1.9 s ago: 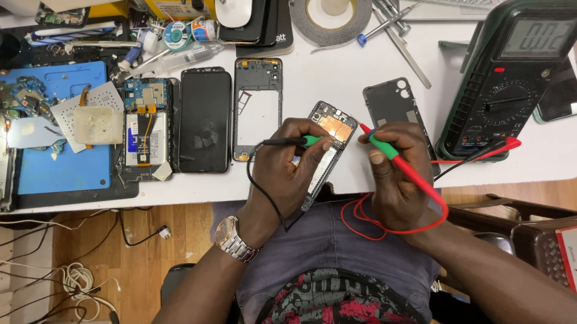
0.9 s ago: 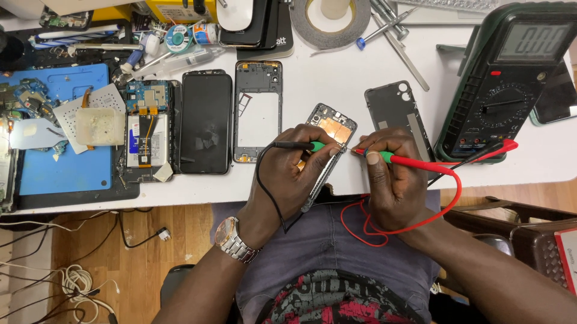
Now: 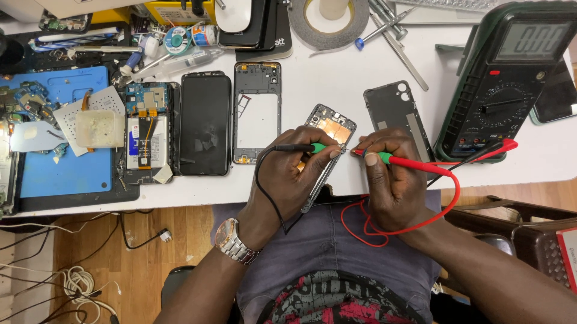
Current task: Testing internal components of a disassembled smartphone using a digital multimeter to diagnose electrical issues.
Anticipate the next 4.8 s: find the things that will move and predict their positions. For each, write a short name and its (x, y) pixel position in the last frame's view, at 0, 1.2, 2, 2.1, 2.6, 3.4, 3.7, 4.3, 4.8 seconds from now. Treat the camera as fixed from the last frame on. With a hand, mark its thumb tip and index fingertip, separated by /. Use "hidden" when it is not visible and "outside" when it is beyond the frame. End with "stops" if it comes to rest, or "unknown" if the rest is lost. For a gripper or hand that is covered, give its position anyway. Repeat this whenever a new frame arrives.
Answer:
black multimeter probe with green grip: (306, 148) (305, 148) (287, 139) (291, 140) (290, 141) (302, 146) stops
left hand: (337, 147)/(334, 142) (336, 146)/(332, 144) (316, 138)/(313, 138) (320, 139)/(317, 138) (321, 139)/(319, 138) (332, 145)/(327, 140) (333, 146)/(330, 143) stops

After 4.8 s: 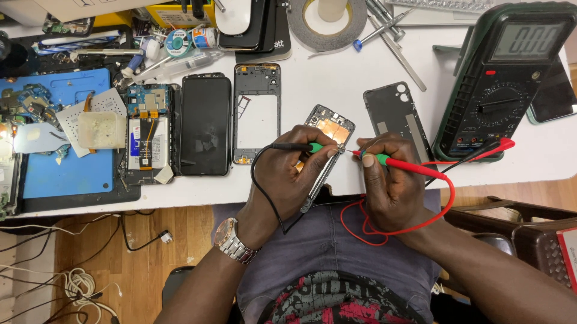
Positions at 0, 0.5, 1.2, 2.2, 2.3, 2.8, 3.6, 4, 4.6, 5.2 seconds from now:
red multimeter probe with green grip: (394, 163) (395, 163) (394, 163) (393, 164) (393, 164) (407, 154) (433, 119) (410, 147) (394, 154) (383, 190)
right hand: (371, 156)/(371, 156) (371, 156)/(372, 156) (371, 157)/(371, 156) (370, 157)/(371, 156) (370, 156)/(371, 156) (384, 150)/(383, 144) (416, 116)/(407, 109) (384, 146)/(382, 130) (371, 149)/(368, 137) (355, 173)/(361, 168)

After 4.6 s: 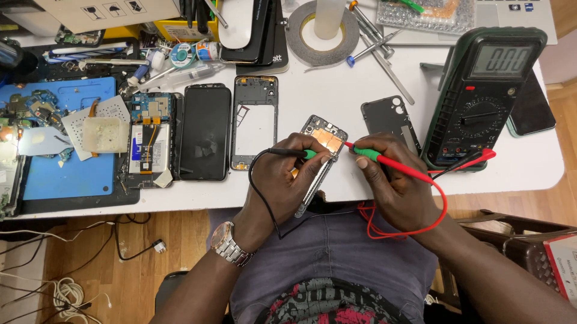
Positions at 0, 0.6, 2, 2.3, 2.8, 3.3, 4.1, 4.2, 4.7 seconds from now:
red multimeter probe with green grip: (384, 160) (373, 194) stops
right hand: (362, 156)/(360, 144) (347, 178)/(353, 173) (346, 176)/(350, 182) stops

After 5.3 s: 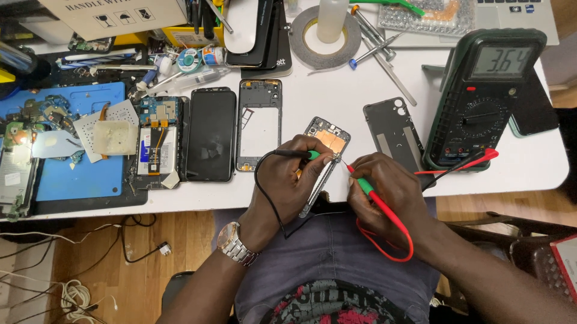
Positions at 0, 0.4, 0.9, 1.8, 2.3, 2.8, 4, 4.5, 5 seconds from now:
black multimeter probe with green grip: (302, 154) (302, 154) (302, 155) (277, 148) (281, 148) stops
left hand: (327, 153)/(325, 151) (327, 154)/(326, 152) (326, 153)/(325, 152) (302, 144)/(303, 146) stops
right hand: (351, 176)/(354, 180) (351, 176)/(354, 180) (351, 175)/(354, 180) (338, 185)/(339, 178) stops

